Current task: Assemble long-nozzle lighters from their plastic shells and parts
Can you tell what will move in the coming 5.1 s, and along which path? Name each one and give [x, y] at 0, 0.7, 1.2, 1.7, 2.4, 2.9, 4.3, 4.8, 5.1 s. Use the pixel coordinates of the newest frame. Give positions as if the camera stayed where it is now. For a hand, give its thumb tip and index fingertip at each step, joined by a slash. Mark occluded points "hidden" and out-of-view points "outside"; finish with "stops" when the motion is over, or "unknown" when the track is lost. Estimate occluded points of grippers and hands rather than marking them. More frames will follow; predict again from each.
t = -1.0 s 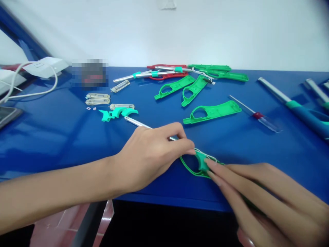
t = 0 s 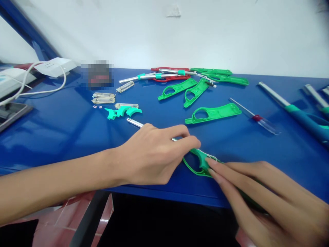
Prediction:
open green lighter body with metal nozzle: [202, 161] [204, 162] [209, 164] stops
left hand: [185, 147]/[195, 147] [195, 169]/[209, 159] [202, 180]/[207, 168] [200, 174]/[203, 167] [199, 175]/[205, 169] [200, 174]/[204, 169] [198, 173]/[203, 167] [201, 172]/[206, 166] [197, 173]/[205, 167]
right hand: [224, 178]/[210, 169] [231, 185]/[216, 167] [242, 192]/[217, 166] [232, 181]/[225, 172] [224, 176]/[219, 168] [214, 168]/[228, 173] [253, 218]/[228, 184] [254, 226]/[229, 188] [249, 201]/[226, 186]

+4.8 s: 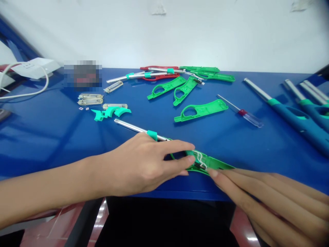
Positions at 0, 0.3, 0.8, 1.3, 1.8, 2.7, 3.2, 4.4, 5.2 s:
open green lighter body with metal nozzle: [195, 161] [195, 159] [199, 161] [204, 162] [204, 162] [206, 161] [205, 161] [206, 161] [205, 151]
left hand: [187, 168]/[193, 162] [185, 170]/[192, 163] [176, 147]/[193, 148] [178, 149]/[185, 149] [175, 152]/[187, 150] [179, 152]/[189, 149] [181, 154]/[198, 152] [182, 155]/[194, 152] [143, 96]/[151, 99]
right hand: [239, 215]/[215, 181] [234, 192]/[212, 180] [233, 184]/[213, 167] [240, 185]/[217, 165] [238, 185]/[217, 163] [234, 183]/[220, 164] [233, 183]/[216, 159] [232, 177]/[214, 160] [232, 166]/[220, 147]

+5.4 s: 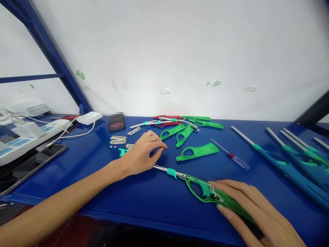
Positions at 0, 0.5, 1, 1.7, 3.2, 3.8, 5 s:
green plastic shell half: [198, 152] [197, 153] [212, 148] [216, 161] hidden [219, 161] [219, 161]
clear lighter fuel tank: [130, 146] [130, 146] [130, 146] [130, 146] hidden [191, 117] [310, 131]
tiny white plastic piece: [111, 146] [111, 146] [111, 146] hidden [109, 148] [132, 135] [270, 92]
left hand: [162, 147]/[167, 149] [166, 156]/[172, 158] [171, 168]/[179, 166] [135, 126]/[142, 128] [110, 148]/[108, 150] [131, 137]/[133, 137] [290, 80]/[298, 92]
right hand: [224, 207]/[212, 185] [203, 158]/[194, 147] [221, 153]/[207, 145] [220, 158]/[212, 147] unknown

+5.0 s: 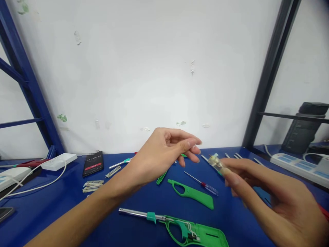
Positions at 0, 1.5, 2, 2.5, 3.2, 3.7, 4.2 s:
clear lighter fuel tank: [219, 167] [220, 167] [218, 164] [215, 167] [213, 166] [231, 171] [213, 229]
tiny white plastic piece: [198, 144] hidden hidden hidden [220, 150] hidden hidden
left hand: [200, 141]/[205, 147] [211, 149]/[211, 152] [199, 149]/[208, 153] [189, 147]/[208, 156] [190, 146]/[204, 157] [187, 178]/[190, 182] [188, 206]/[191, 219]
right hand: [224, 177]/[213, 161] [221, 177]/[207, 166] [217, 172]/[206, 169] [216, 179]/[204, 172] [214, 180]/[201, 169] [233, 179]/[233, 187] [215, 234]/outside

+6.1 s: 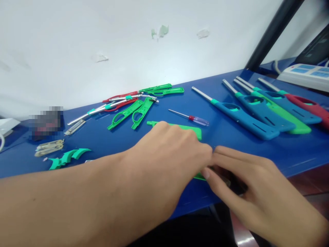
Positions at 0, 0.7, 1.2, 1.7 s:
open green lighter body with metal nozzle: [197, 176] [183, 171] [186, 172] [190, 173]
clear lighter fuel tank: [218, 176] [201, 167] stops
left hand: [179, 167]/[186, 179] [167, 156]/[173, 165] [197, 169]/[185, 186] [185, 158]/[175, 179]

